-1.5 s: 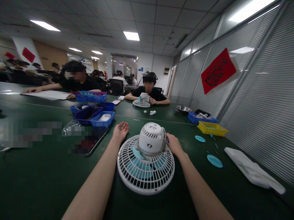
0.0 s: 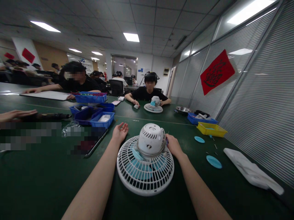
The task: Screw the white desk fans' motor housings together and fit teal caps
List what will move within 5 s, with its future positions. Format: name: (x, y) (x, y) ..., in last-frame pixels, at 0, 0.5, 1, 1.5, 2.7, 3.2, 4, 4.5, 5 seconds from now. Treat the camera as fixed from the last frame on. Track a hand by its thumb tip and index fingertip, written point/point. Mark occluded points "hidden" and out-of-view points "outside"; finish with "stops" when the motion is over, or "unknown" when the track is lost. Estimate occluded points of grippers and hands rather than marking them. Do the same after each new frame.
white desk fan: (146, 159) (146, 159) (146, 159) (146, 159) (146, 159) (146, 159) (150, 150) (159, 153) (162, 155)
purple-handled screwdriver: (167, 141) (167, 141) (167, 141) (167, 141) (167, 141) (167, 141) (179, 118) (179, 114) (183, 114)
left hand: (122, 126)/(122, 123) (122, 126)/(122, 123) (122, 126)/(123, 123) (122, 126)/(123, 123) (122, 126)/(122, 123) (140, 126)/(140, 127) (138, 126)/(138, 128) (146, 133)/(143, 133) (154, 115)/(158, 119)
right hand: (165, 140)/(164, 141) (166, 141)/(164, 140) (166, 140)/(164, 140) (166, 141)/(163, 140) (166, 141)/(164, 140) (166, 141)/(164, 141) (174, 114)/(174, 118) (167, 111)/(164, 120) (170, 112)/(169, 124)

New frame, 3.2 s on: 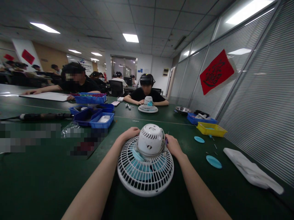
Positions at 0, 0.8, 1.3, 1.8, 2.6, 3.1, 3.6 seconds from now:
white desk fan: (146, 159) (150, 151) (159, 154) (161, 156) stops
purple-handled screwdriver: (166, 141) (179, 119) (178, 115) (182, 115) (180, 113) (229, 107) (268, 109)
left hand: (139, 127)/(139, 127) (138, 126)/(138, 128) (146, 133)/(143, 134) (154, 115)/(157, 120) (160, 123)/(164, 121) (209, 160)/(203, 157) (214, 213)/(210, 202)
right hand: (165, 141)/(163, 141) (173, 115)/(173, 118) (166, 111)/(163, 121) (169, 112)/(168, 124) (171, 115)/(171, 123) (209, 105)/(203, 113) (237, 107)/(231, 114)

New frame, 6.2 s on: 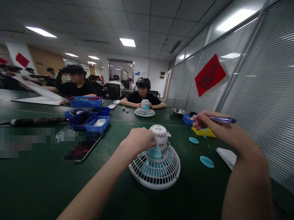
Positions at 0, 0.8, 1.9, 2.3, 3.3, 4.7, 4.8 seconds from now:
purple-handled screwdriver: (214, 119) (185, 115) (177, 112) (172, 115) stops
left hand: (157, 144)/(148, 143) (158, 154)/(153, 125) (157, 154)/(151, 132) (158, 154)/(150, 133) (159, 153)/(150, 135) (158, 159)/(151, 137) (158, 160)/(152, 137)
right hand: (197, 115)/(195, 123) (172, 110)/(172, 115) (166, 111)/(166, 121) (161, 116)/(162, 124) (161, 117)/(161, 124) (162, 118)/(162, 127) (162, 118)/(163, 127)

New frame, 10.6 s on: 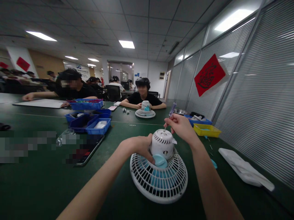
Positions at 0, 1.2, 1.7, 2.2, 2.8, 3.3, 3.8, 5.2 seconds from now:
left hand: (154, 166)/(154, 138) (149, 162)/(156, 133) (160, 162)/(154, 135) (158, 163)/(153, 157) (156, 155)/(151, 152) (164, 162)/(149, 152) (169, 160)/(150, 150) (159, 163)/(156, 128)

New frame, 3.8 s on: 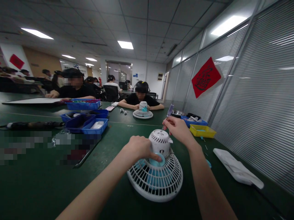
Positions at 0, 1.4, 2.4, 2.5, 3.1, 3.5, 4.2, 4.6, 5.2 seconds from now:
left hand: (165, 160)/(147, 150) (155, 163)/(153, 128) (159, 162)/(150, 139) stops

